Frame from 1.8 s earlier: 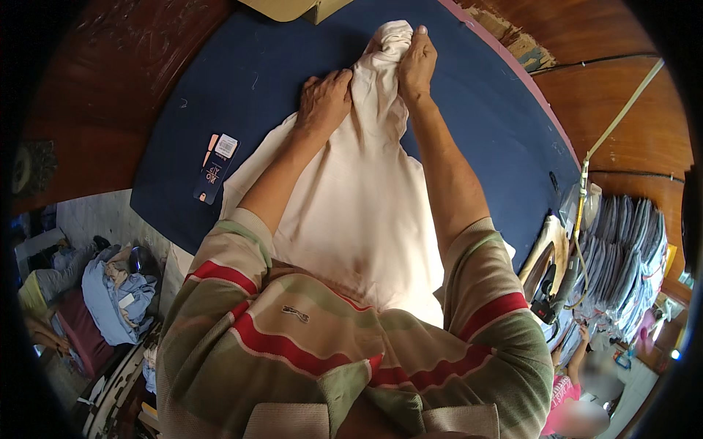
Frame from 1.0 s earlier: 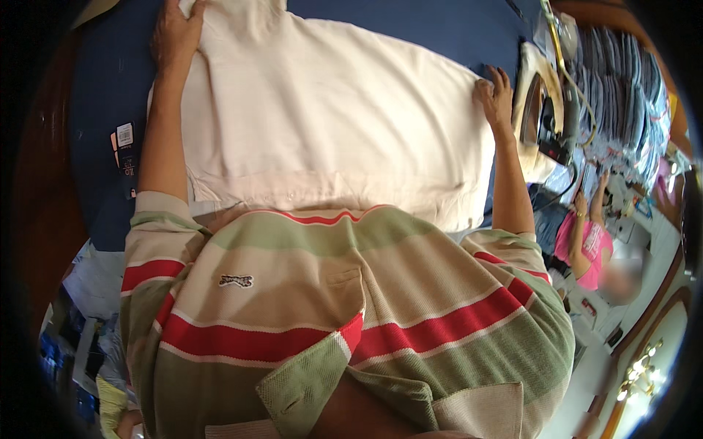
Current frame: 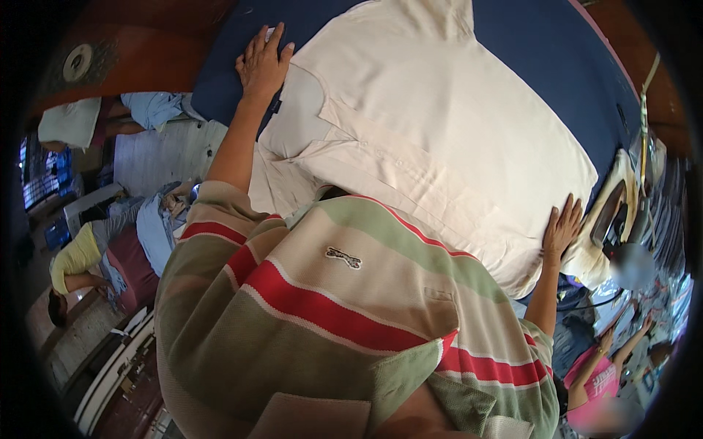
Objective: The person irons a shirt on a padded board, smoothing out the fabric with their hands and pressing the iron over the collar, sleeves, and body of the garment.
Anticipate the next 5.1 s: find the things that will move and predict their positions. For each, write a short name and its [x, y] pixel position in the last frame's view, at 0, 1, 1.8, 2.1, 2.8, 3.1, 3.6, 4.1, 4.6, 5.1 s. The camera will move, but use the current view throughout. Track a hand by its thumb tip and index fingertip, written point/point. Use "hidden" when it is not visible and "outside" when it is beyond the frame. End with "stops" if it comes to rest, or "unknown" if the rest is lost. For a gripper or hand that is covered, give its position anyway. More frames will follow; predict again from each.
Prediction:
cream button-neck shirt: [423, 154] [441, 130] [472, 124] [470, 126] [481, 120] [471, 120] [465, 122] [446, 116] [437, 108] [437, 108]
steam iron with grey handle: [615, 225] [615, 225] [615, 225] [615, 225] [615, 225] [615, 226] [569, 159] [501, 111] [456, 16] [453, 17]
navy hang tag with white label: [271, 104] [271, 104] [271, 104] [271, 104] [271, 104] [271, 104] [271, 104] [271, 104] [302, 28] [287, 42]
left hand: [290, 47]/[281, 26] outside [353, 33]/[355, 25] [348, 40]/[363, 28] [375, 27]/[374, 3] [353, 42]/[343, 37] [352, 35]/[341, 18] [353, 34]/[348, 23] [299, 32]/[275, 24] [278, 38]/[257, 21]
right hand: [555, 208]/[572, 194] [604, 109]/[620, 106] [508, 274]/[514, 262] [511, 286]/[509, 277] [588, 181]/[606, 174] [631, 214]/[640, 220] [576, 144]/[585, 119] [502, 85]/[508, 66] outside outside

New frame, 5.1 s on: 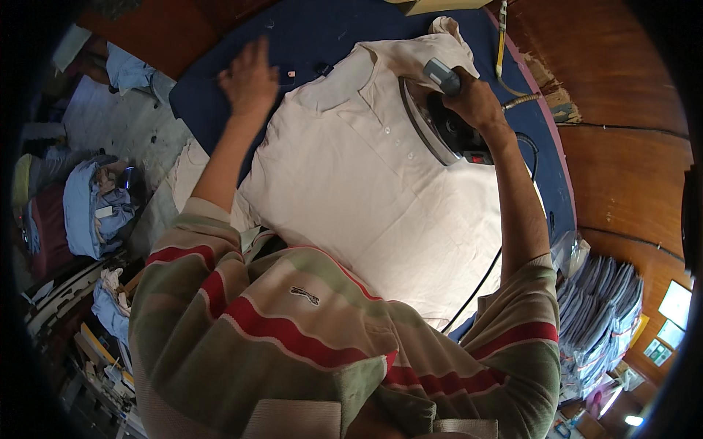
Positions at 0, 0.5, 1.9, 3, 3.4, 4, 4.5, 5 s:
cream button-neck shirt: [390, 187] [394, 180] [388, 188] [388, 191] [379, 194] [386, 186] [372, 217] [364, 229]
steam iron with grey handle: [442, 121] [445, 114] [403, 91] [449, 221] [406, 214] [353, 169] [324, 148] [290, 175]
navy hang tag with white label: [280, 76] [255, 74] stops
left hand: [274, 66]/[265, 40] [345, 40]/[347, 28] [282, 91]/[270, 84] [343, 112]/[339, 101] [347, 95]/[350, 85] [317, 105]/[315, 89] [287, 102]/[280, 97] [265, 114]/[256, 108]
right hand: [447, 96]/[451, 74] [437, 90]/[451, 72] [383, 58]/[398, 43] [447, 203]/[462, 189] [405, 188]/[420, 170] [363, 130]/[388, 126] [350, 114]/[372, 106] [309, 149]/[324, 122]

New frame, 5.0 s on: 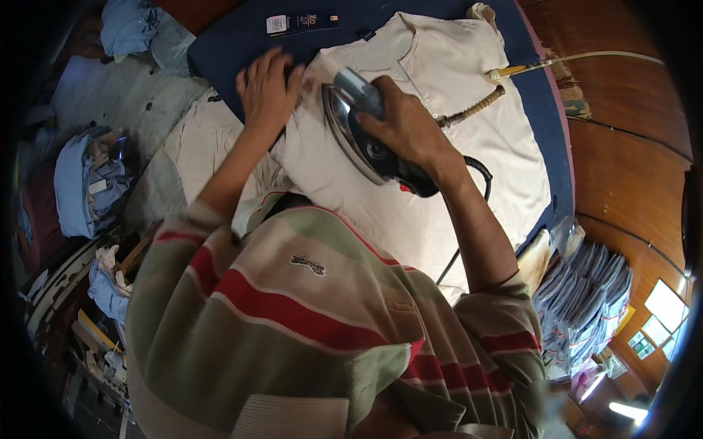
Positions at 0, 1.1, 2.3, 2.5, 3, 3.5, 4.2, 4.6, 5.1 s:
cream button-neck shirt: [412, 198] [401, 170] [417, 206] [421, 198] [436, 222] [436, 222] [407, 166] [403, 158] [403, 131]
steam iron with grey handle: [370, 138] [320, 118] [382, 199] [392, 269] [402, 183] [471, 271] [434, 184] [404, 123] [397, 152]
left hand: [305, 73]/[295, 66] [275, 121]/[270, 121] [273, 113]/[263, 112] [270, 110]/[261, 109] [344, 103]/[344, 78] [343, 91]/[339, 60] [318, 57]/[311, 53] [316, 57]/[310, 55] [318, 58]/[312, 58]
right hand: [364, 113]/[378, 89] [297, 101]/[305, 68] [376, 185]/[386, 160] [397, 265]/[405, 240] [403, 153]/[422, 135] [488, 256]/[496, 247] [444, 168]/[457, 150] [401, 86]/[421, 92] [403, 129]/[421, 117]

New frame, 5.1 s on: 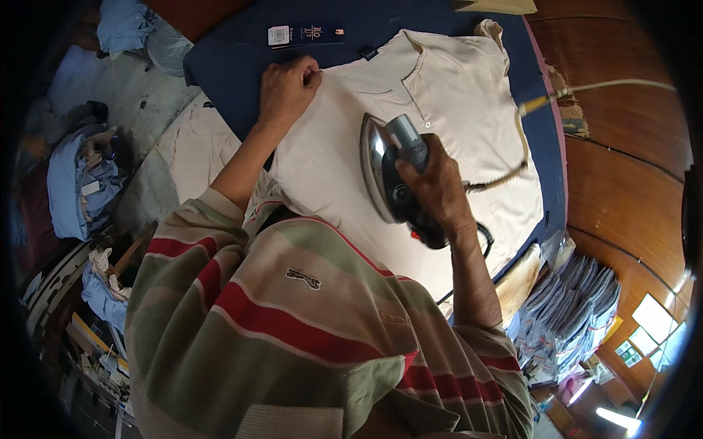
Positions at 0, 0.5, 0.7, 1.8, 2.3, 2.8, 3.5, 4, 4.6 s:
cream button-neck shirt: [406, 165] [404, 166] [403, 162] [390, 189] [413, 178] [421, 187] [421, 187] [421, 187] [414, 167]
steam iron with grey handle: [397, 178] [374, 151] [384, 151] [376, 127] [409, 200] [486, 247] [489, 230] [505, 218] [471, 105]
left hand: [317, 73]/[312, 73] [318, 72]/[312, 70] [317, 71]/[311, 71] [319, 77]/[314, 74] [335, 77]/[331, 55] [357, 135]/[346, 98] [355, 135]/[344, 98] [352, 138]/[342, 103] [324, 73]/[317, 58]
right hand: [404, 156]/[422, 142] [378, 126]/[396, 110] [384, 124]/[403, 112] [372, 89]/[390, 74] [415, 177]/[429, 156] [499, 243]/[514, 226] [508, 231]/[524, 215] [525, 209]/[544, 194] [474, 67]/[484, 63]

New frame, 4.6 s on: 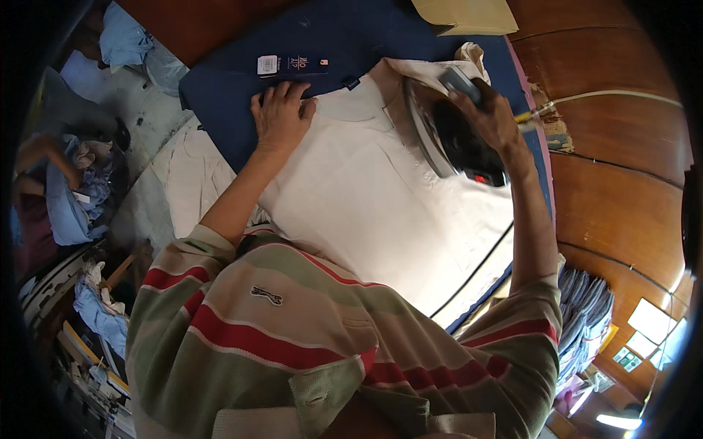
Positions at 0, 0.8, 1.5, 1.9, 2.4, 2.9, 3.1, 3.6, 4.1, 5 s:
cream button-neck shirt: [395, 192] [400, 180] [401, 183] [403, 182] [398, 189] [394, 197] [399, 200] [409, 199] [400, 198] [394, 195]
steam iron with grey handle: [450, 130] [413, 96] [434, 121] [435, 125] [465, 147] [464, 153] [474, 168] [496, 256] [481, 186] [444, 93]
left hand: [311, 102]/[304, 86] [301, 107]/[307, 94] [301, 107]/[305, 90] [332, 85]/[335, 66] [395, 63]/[394, 56] [427, 60]/[426, 53] [458, 57]/[448, 50] [510, 54]/[522, 40] [422, 60]/[414, 48] [382, 52]/[382, 44]
right hand: [452, 92]/[463, 87] [409, 78]/[410, 60] [437, 107]/[438, 89] [440, 121]/[441, 106] [469, 123]/[477, 113] [470, 140]/[478, 126] [483, 160]/[489, 146] [509, 254]/[516, 244] [497, 177]/[502, 163] [447, 67]/[450, 50]

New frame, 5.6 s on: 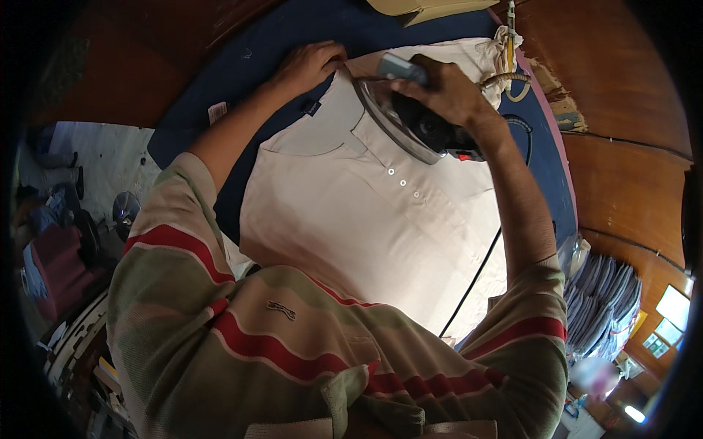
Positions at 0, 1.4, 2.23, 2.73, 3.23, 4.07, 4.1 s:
cream button-neck shirt: [390, 209] [394, 211] [400, 208] [391, 213] [391, 213] [409, 215] [411, 214]
steam iron with grey handle: [411, 116] [412, 116] [447, 94] [426, 108] [500, 208] [490, 227] [495, 227]
left hand: [340, 61]/[341, 57] [271, 140]/[264, 140] [272, 140]/[264, 141] [290, 116]/[284, 103] [392, 113]/[397, 82] [352, 129]/[357, 121] [361, 127]/[368, 119]
right hand: [401, 83]/[413, 62] [418, 113]/[409, 87] [432, 51]/[441, 40] [424, 68]/[438, 57] [513, 183]/[524, 169] [495, 222]/[500, 201] [503, 219]/[508, 199]

